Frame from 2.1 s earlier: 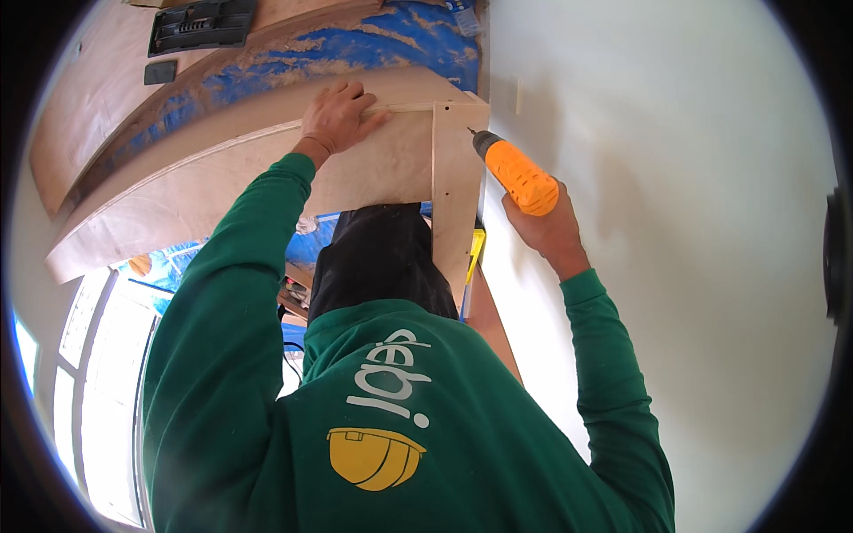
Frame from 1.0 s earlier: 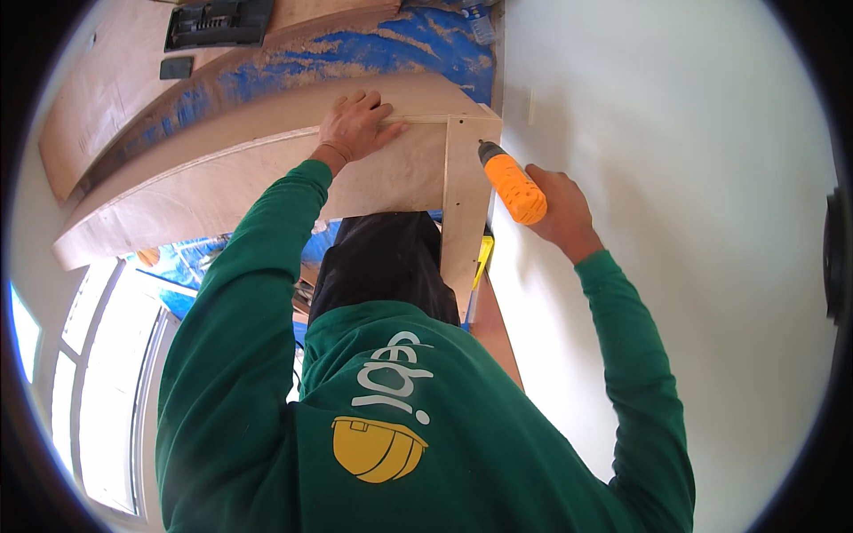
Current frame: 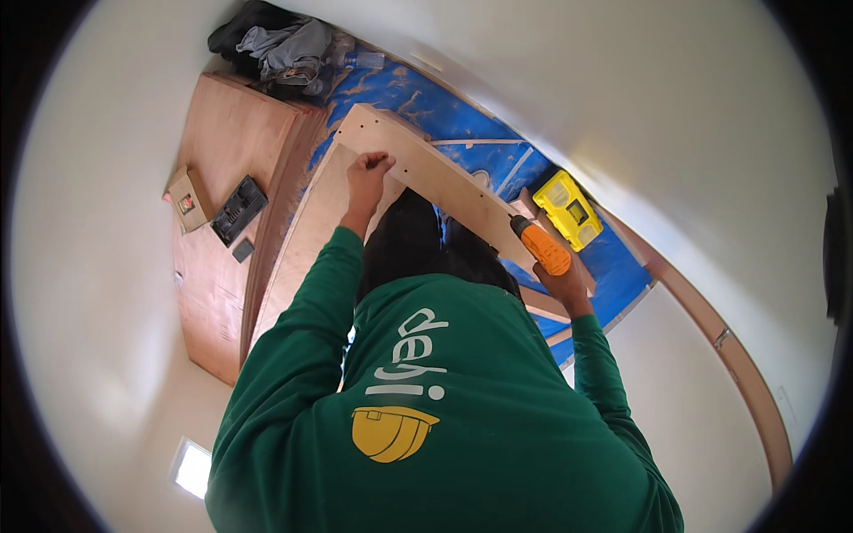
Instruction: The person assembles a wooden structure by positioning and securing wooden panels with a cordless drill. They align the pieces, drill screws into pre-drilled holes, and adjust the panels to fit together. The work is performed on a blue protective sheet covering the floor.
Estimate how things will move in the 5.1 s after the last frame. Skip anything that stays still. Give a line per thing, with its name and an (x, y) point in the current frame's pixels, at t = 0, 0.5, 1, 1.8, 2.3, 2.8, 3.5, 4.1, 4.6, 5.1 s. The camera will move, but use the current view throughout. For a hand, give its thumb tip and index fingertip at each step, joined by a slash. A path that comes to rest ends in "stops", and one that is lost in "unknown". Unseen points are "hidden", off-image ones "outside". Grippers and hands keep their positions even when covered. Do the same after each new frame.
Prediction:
orange cordless drill: (541, 245) (526, 243) (501, 203) (470, 155) (449, 160) (444, 165) (449, 166) (491, 169) (475, 165) (458, 144)
left hand: (393, 162)/(388, 157) (407, 154)/(405, 151) (417, 152)/(415, 146) (425, 157)/(425, 149) (425, 160)/(427, 151) (425, 161)/(428, 151) (390, 110)/(361, 103) (375, 131)/(361, 116) (427, 169)/(425, 152) (423, 173)/(428, 150)
right hand: (536, 266)/(540, 253) (519, 262)/(528, 239) (498, 226)/(502, 205) (468, 182)/(464, 171) (458, 177)/(458, 165) (452, 181)/(452, 172) (453, 185)/(457, 170) (482, 196)/(484, 181) (472, 193)/(473, 181) (459, 174)/(457, 164)

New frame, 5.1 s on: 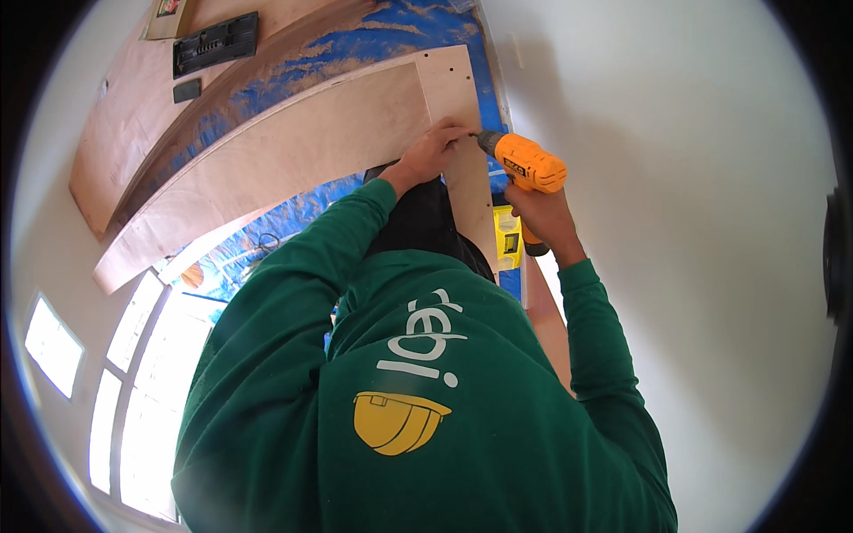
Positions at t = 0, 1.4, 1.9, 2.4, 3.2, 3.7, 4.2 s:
orange cordless drill: (526, 163) (504, 169) (502, 155) (508, 158) (504, 173) (521, 256) (451, 317)
left hand: (450, 145)/(473, 130) (448, 55)/(443, 56) (447, 54)/(444, 51) (450, 57)/(446, 56) (450, 60)/(447, 57) (457, 117)/(465, 79) (425, 192)/(448, 146)
right hand: (509, 188)/(509, 176) (500, 189)/(505, 174) (505, 175)/(510, 165) (503, 177)/(512, 166) (516, 183)/(521, 163) (502, 275)/(510, 260) (436, 323)/(441, 315)

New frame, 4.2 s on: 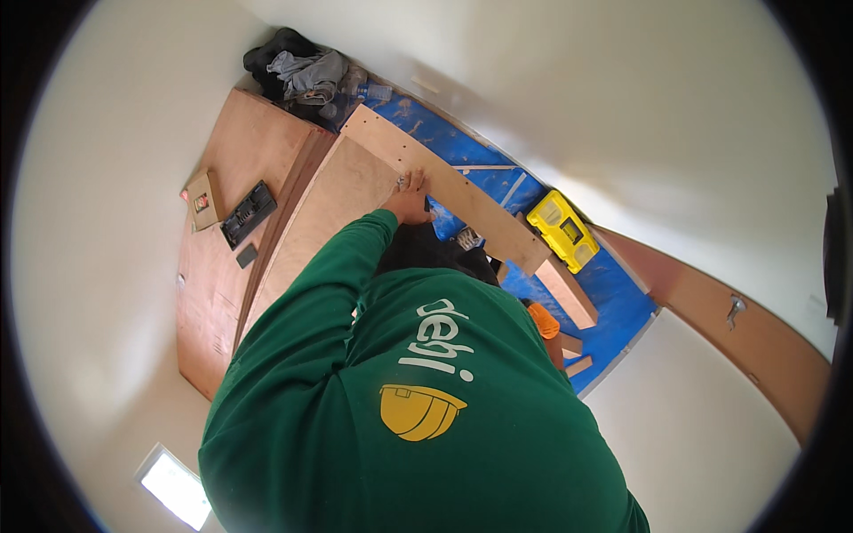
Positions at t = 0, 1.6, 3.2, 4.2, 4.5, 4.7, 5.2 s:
orange cordless drill: (542, 320) (550, 260) (334, 190) (349, 238) (342, 241) (336, 251) (343, 292)
left hand: (432, 219)/(426, 177) (401, 300)/(405, 300) (385, 362)/(385, 365) (496, 315)/(497, 309) (480, 330)/(480, 324) (463, 314)/(466, 304) (473, 331)/(472, 323)
right hand: (530, 333)/(532, 325) (555, 270)/(555, 265) (350, 178)/(350, 174) (356, 226)/(356, 220) (352, 234)/(351, 228) (350, 245)/(349, 239) (337, 284)/(335, 278)

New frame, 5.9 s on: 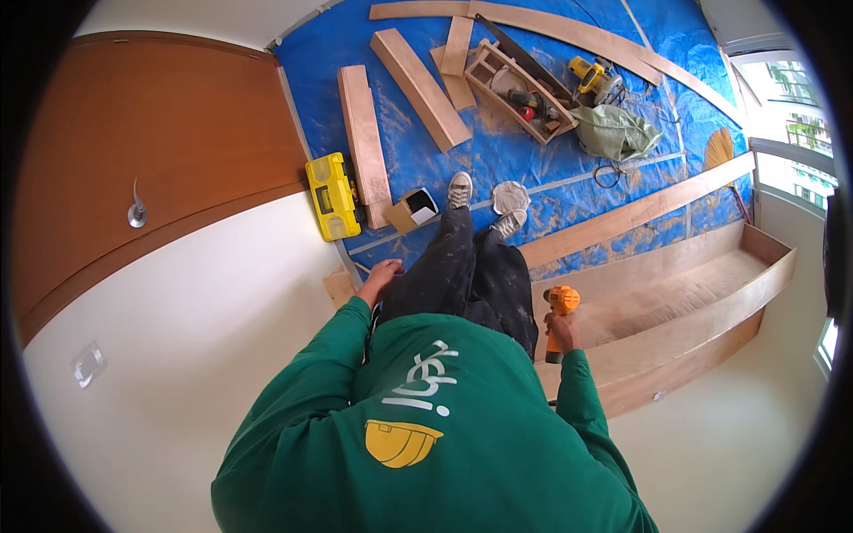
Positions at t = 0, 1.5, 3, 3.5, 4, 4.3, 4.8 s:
orange cordless drill: (561, 306) (525, 337) (524, 339) (522, 335) (517, 329) (530, 264) (473, 224)
handful of black screws: hidden hidden hidden (404, 215) (398, 219) (420, 229) hidden
left hand: (400, 256)/(400, 259) (415, 207)/(404, 206) (420, 204)/(415, 204) (408, 213)/(404, 215) (400, 218)/(398, 221) (427, 224)/(427, 225) (463, 226)/(469, 230)
right hand: (545, 318)/(546, 316) (526, 334)/(534, 326) (523, 334)/(530, 328) (521, 331)/(528, 325) (516, 329)/(523, 322) (504, 271)/(510, 264) (455, 232)/(463, 212)

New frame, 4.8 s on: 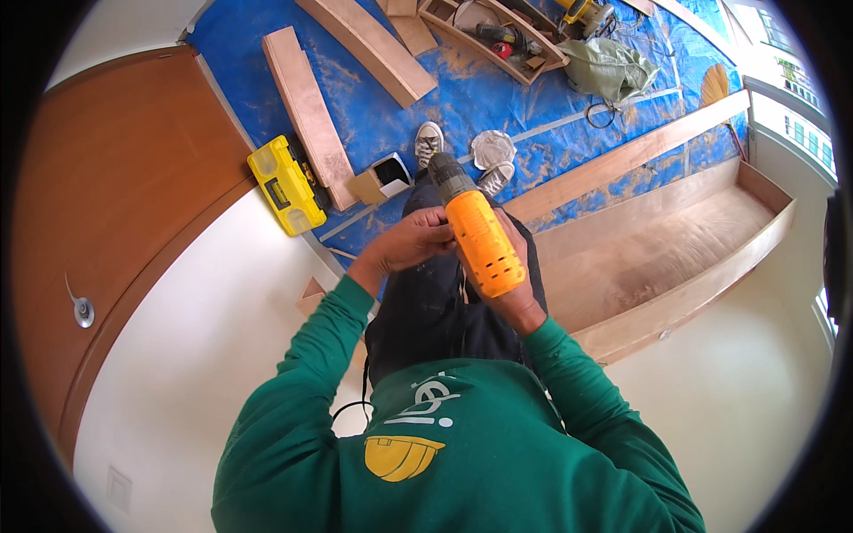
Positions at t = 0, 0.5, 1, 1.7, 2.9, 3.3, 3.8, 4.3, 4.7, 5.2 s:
orange cordless drill: (480, 235) (421, 258) (530, 250) (539, 269) (691, 329) (697, 345) (603, 349) (485, 185) (508, 223) (546, 264)
L-shaped plywood corner piece: (369, 45) (369, 45) (369, 45) (340, 30) (755, 116) (784, 176) (787, 208) (774, 210) (761, 177) (735, 151)
left hand: (461, 229)/(468, 229) (448, 192)/(450, 217) (410, 115)/(421, 131) (345, 65)/(345, 75) unknown
right hand: (455, 249)/(463, 219) (433, 267)/(431, 232) (497, 255)/(500, 247) (511, 275)/(511, 267) (672, 269)/(665, 252) (690, 286)/(683, 280) (594, 311)/(583, 308) (489, 159)/(471, 146) (506, 183)/(486, 176) (540, 242)/(523, 230)

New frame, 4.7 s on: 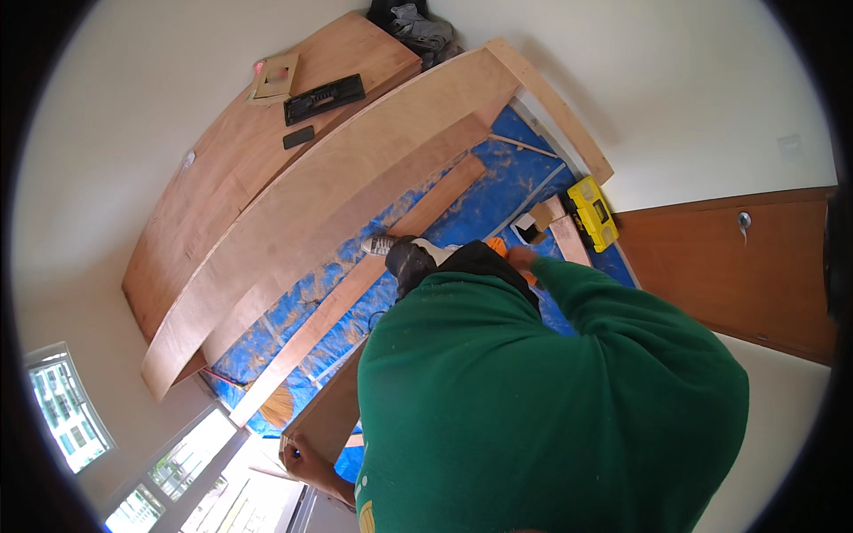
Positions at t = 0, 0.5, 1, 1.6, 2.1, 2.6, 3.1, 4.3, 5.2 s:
orange cordless drill: (498, 249) (478, 238) (422, 228) (282, 240) (253, 266) (222, 301) (211, 312) (196, 323) (196, 323)
L-shaped plywood corner piece: (328, 410) (363, 402) (343, 409) (293, 434) (277, 439) (225, 457) (192, 463) (134, 429) (183, 424)
left hand: (292, 436)/(304, 443) (337, 445)/(345, 449) (314, 449)/(329, 460) (271, 481)/(286, 484) (258, 472)/(273, 480) (210, 473)/(217, 481) (175, 477)/(179, 487) (113, 452)/(109, 456) (146, 426)/(149, 421)
right hand: (499, 271)/(507, 268) (486, 251)/(489, 249) (431, 247)/(432, 236) (303, 231)/(293, 225) (268, 259)/(261, 251) (236, 288)/(225, 283) (219, 293)/(211, 295) (137, 405)/(153, 408) (184, 422)/(203, 423)

